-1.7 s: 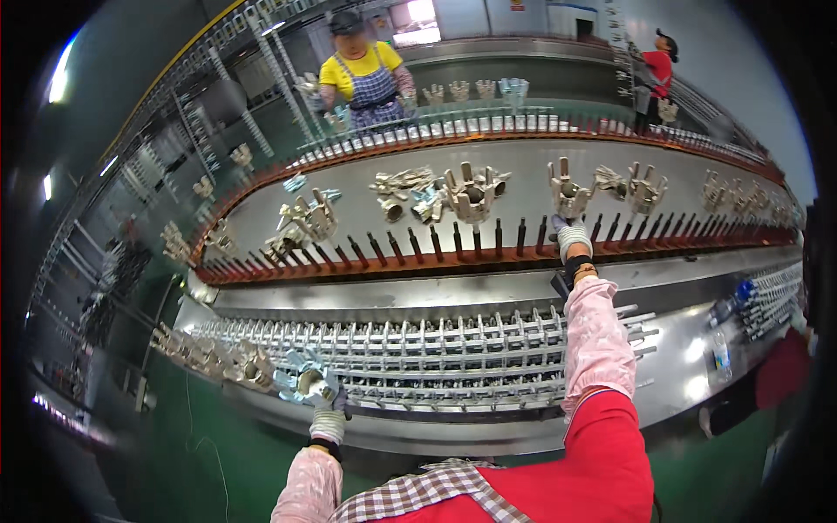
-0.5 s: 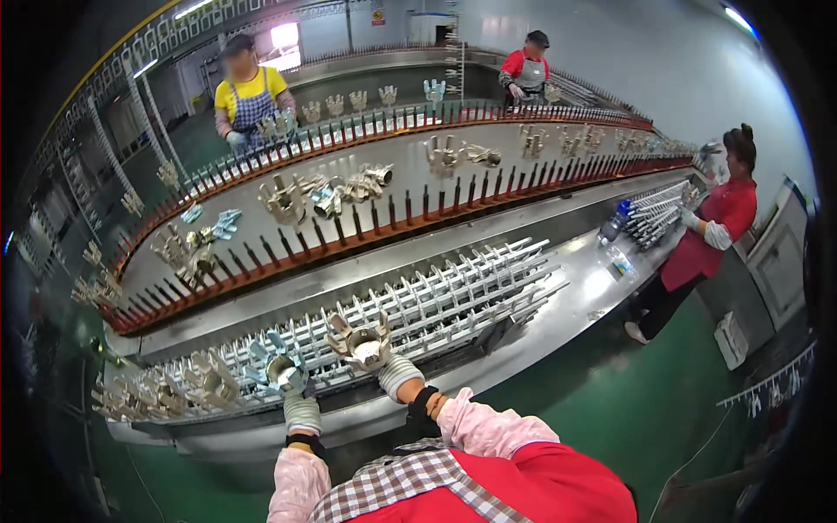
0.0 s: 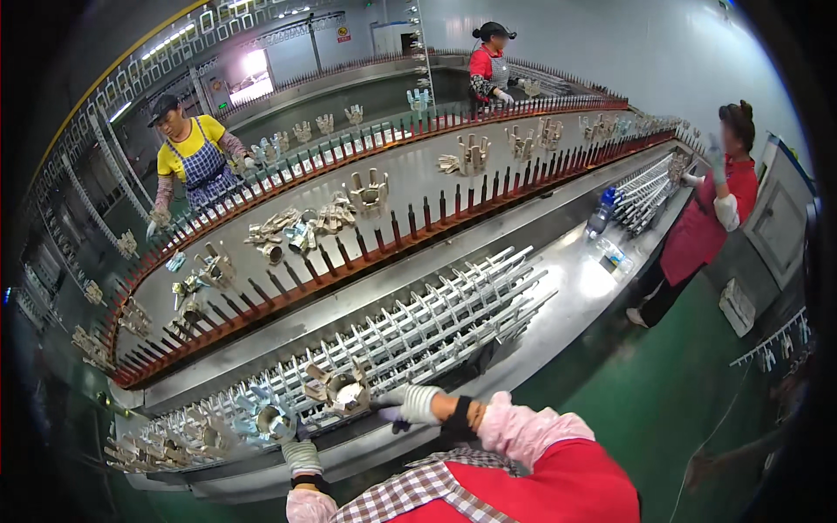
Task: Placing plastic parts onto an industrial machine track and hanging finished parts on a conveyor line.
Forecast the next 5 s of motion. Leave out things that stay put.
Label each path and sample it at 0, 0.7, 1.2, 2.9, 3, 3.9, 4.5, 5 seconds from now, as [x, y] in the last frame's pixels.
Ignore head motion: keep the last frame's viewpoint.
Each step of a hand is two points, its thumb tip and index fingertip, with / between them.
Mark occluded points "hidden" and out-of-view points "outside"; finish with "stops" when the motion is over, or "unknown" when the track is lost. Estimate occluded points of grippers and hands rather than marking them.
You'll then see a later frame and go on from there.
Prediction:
long metal peg rack with parts: [294, 429] [302, 452] [310, 456] [311, 427] [311, 425] [318, 429] [319, 447] [337, 441]
beige pronged plastic part: [340, 390] [336, 431] [349, 427] [352, 379] [352, 381] [343, 398] [344, 427] [351, 412]
beige pronged plastic part: hidden [534, 145] [474, 171] [448, 340] [449, 338] [442, 346] [436, 372] [455, 348]
beige pronged plastic part: hidden hidden hidden [540, 155] [540, 155] [540, 155] [486, 152] [607, 189]
left hand: [300, 428]/[286, 416] [291, 449]/[291, 436] [311, 445]/[307, 444] [313, 426]/[301, 416] [312, 427]/[301, 415] [363, 438]/[336, 423] [361, 444]/[344, 450] [376, 439]/[351, 428]
right hand: [381, 413]/[374, 399] [499, 196]/[504, 188] [465, 190]/[467, 201] [451, 367]/[447, 359] [452, 365]/[449, 356] [509, 242]/[504, 232] [453, 189]/[454, 187] [550, 234]/[540, 232]

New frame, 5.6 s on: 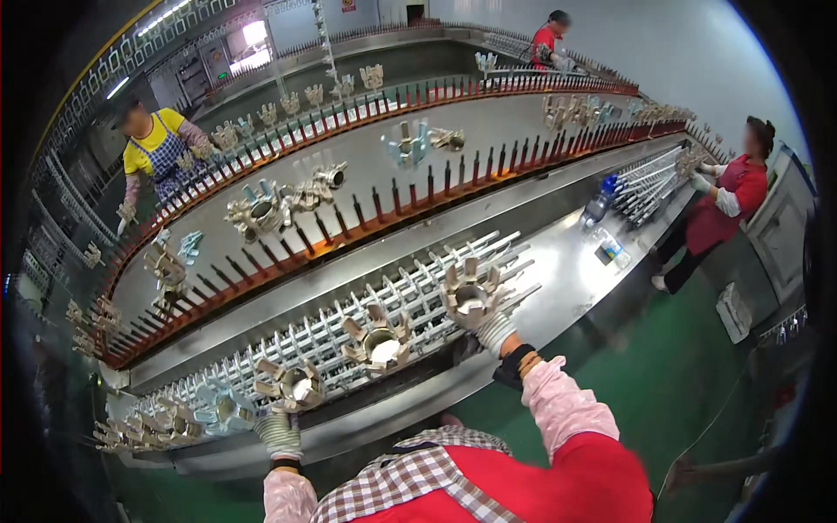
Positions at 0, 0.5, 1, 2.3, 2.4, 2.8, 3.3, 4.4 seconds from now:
long metal peg rack with parts: [268, 413] [273, 407] [256, 468] hidden hidden hidden hidden hidden
beige pronged plastic part: [290, 386] [304, 370] [210, 429] hidden hidden hidden hidden hidden
beige pronged plastic part: [377, 341] [400, 318] [246, 267] hidden hidden hidden hidden hidden
beige pronged plastic part: [472, 290] [484, 281] [334, 54] hidden hidden hidden hidden hidden
left hand: [295, 415]/[284, 410] [295, 415]/[293, 400] [261, 445]/[253, 446] unknown
right hand: [466, 322]/[466, 317] [491, 316]/[485, 305] [465, 262]/[452, 228] outside outside outside [247, 511]/[245, 507] [182, 481]/[187, 472]

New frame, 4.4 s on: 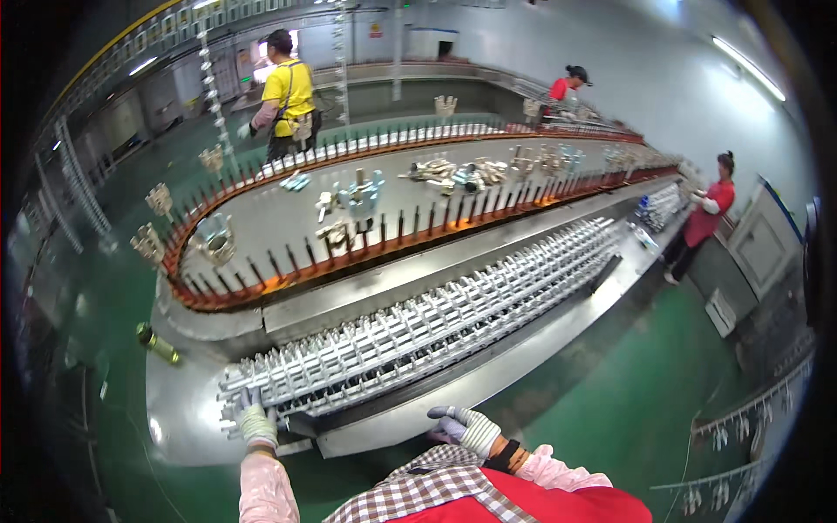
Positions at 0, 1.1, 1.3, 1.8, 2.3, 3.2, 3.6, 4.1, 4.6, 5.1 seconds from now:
long metal peg rack: [438, 350] [491, 333] [512, 352] [529, 348] [531, 349] [519, 337] [540, 320] [530, 326] [534, 334] [500, 345]
beige pronged plastic part: hidden hidden hidden hidden hidden [590, 143] [590, 143] [590, 143] [517, 104] [406, 334]
left hand: [271, 414]/[254, 389] [288, 445]/[274, 426] [316, 476]/[298, 454] [322, 480]/[300, 469] [376, 470]/[353, 462] [354, 438]/[340, 434] [364, 401]/[341, 387] [415, 235]/[392, 230] [344, 213]/[340, 211] [279, 352]/[263, 343]
right hand: [442, 421]/[432, 414] [534, 298]/[515, 296] [544, 313]/[528, 314] [551, 310]/[536, 313] [548, 314]/[534, 313] [574, 285]/[577, 275] [552, 280]/[553, 281] [555, 282]/[555, 279] [552, 291]/[551, 283] [555, 277]/[554, 277]

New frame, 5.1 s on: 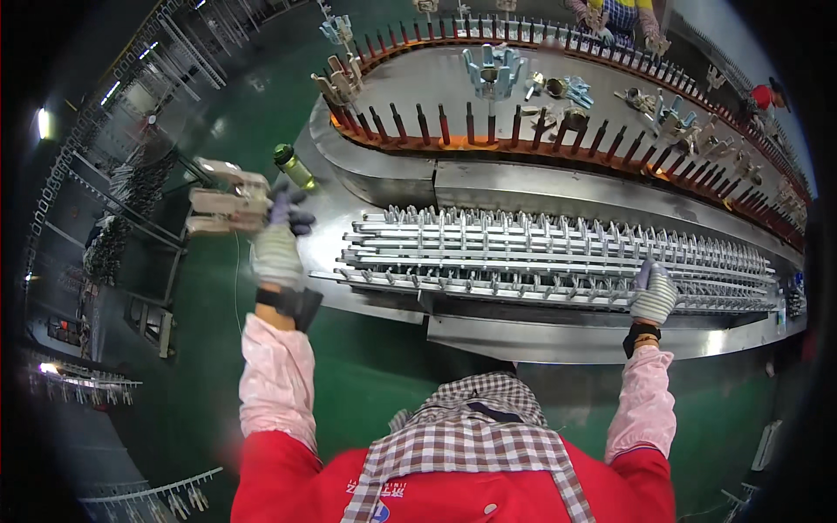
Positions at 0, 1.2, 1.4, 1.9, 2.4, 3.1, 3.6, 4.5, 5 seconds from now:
long metal peg rack: [549, 292] [579, 304] [565, 303] [549, 291] [559, 291] [570, 295] [569, 296] [572, 293] [599, 298]
beige pronged plastic part: [229, 199] [401, 242] [396, 249] [392, 246] [375, 255] [392, 268] [407, 260] [434, 268] [473, 300]
beige pronged plastic part: hidden [634, 108] [620, 111] [631, 121] [548, 258] [495, 256] [446, 270] [464, 266] [490, 254]
beige pronged plastic part: hidden hidden hidden hidden hidden [737, 150] [737, 150] [680, 207] [612, 267]
left hand: [290, 191]/[293, 183] [416, 283]/[408, 271] [418, 297]/[400, 275] [422, 294]/[408, 285] [422, 277]/[418, 266] [428, 275]/[418, 256] [402, 284]/[393, 276] [415, 281]/[407, 272] [433, 272]/[420, 268]
right hand: [649, 266]/[650, 265] [620, 154]/[631, 151] [599, 128]/[602, 133] [587, 161]/[573, 160] [507, 291]/[499, 282] [514, 296]/[513, 289] [691, 185]/[694, 181] [645, 246]/[631, 224] [578, 302]/[575, 284]

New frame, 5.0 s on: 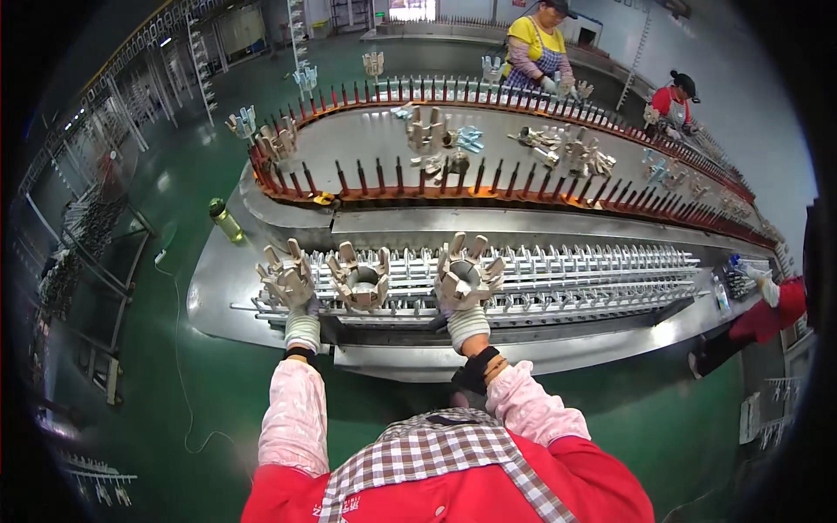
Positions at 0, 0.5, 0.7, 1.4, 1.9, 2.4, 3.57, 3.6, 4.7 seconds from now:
long metal peg rack: [477, 314] [490, 308] [481, 316] [499, 313] [502, 318] [488, 330] [493, 317] [494, 317] [517, 322]
beige pronged plastic part: [467, 275] [435, 274] [438, 275] [442, 281] [430, 293] [429, 294] [448, 285] [451, 285] [428, 290]
beige pronged plastic part: hidden hidden hidden [629, 160] [629, 160] [602, 131] [529, 282] [528, 282] [498, 291]
left hand: [316, 300]/[308, 298] [313, 296]/[307, 296] [312, 314]/[308, 304] [424, 338]/[416, 324] [430, 322]/[422, 315] [432, 324]/[423, 323] [450, 313]/[445, 309] [453, 312]/[448, 307] [433, 317]/[425, 309]
right hand: [451, 317]/[447, 302] [438, 311]/[434, 304] [442, 314]/[440, 313] [443, 328]/[443, 308] [588, 191]/[591, 191] [567, 142]/[561, 147] [512, 317]/[511, 308] [512, 317]/[511, 308] [572, 287]/[564, 277]

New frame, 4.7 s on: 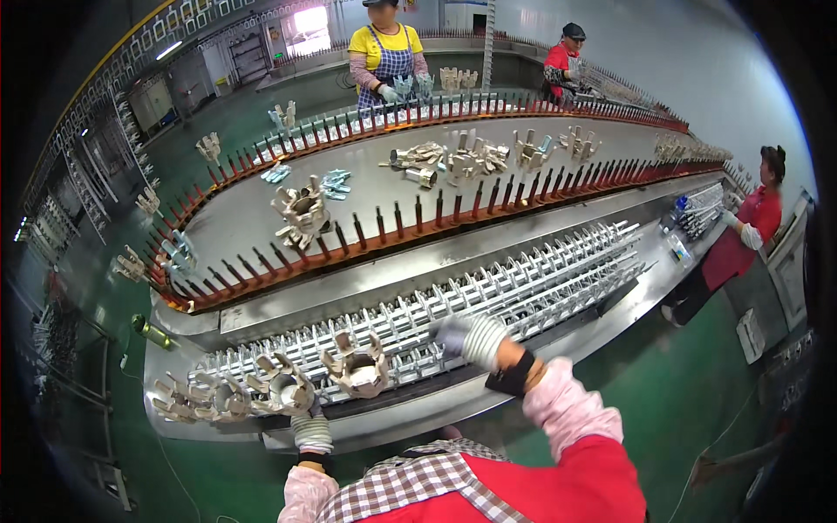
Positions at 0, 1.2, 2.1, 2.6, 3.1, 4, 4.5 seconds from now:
long metal peg rack: [412, 379] [414, 383] [402, 379] [432, 367] [461, 366] [458, 381] [458, 369]
beige pronged plastic part: [173, 397] [184, 402] [183, 395] [184, 400] [206, 413] [218, 400] [215, 400]
beige pronged plastic part: [220, 399] [224, 403] [232, 387] [227, 391] [242, 400] [253, 403] [253, 399]
beige pronged plastic part: [281, 387] [278, 394] [299, 368] [287, 372] [289, 383] [292, 402] [293, 392]
beige pronged plastic part: [357, 367] [356, 373] [376, 355] [362, 363] [384, 369] [359, 389] [366, 374]
beige plastic part with a blue prong: [536, 149] [489, 163] [458, 323] [441, 329] [445, 345] [409, 375] [417, 361]
beige pronged plastic part: hidden hidden hidden [615, 157] [615, 157] [615, 157] [591, 209]
left hand: [316, 400]/[309, 392] [319, 406]/[312, 398] [324, 398]/[311, 387] [345, 413]/[320, 403] [448, 387]/[425, 367] [427, 401]/[414, 390] [433, 373]/[419, 372]
right hand: [440, 342]/[431, 330] [468, 207]/[461, 200] [460, 362]/[456, 352] [440, 359]/[445, 355] [457, 380]/[444, 357] [556, 181]/[559, 190] [541, 251]/[533, 244]

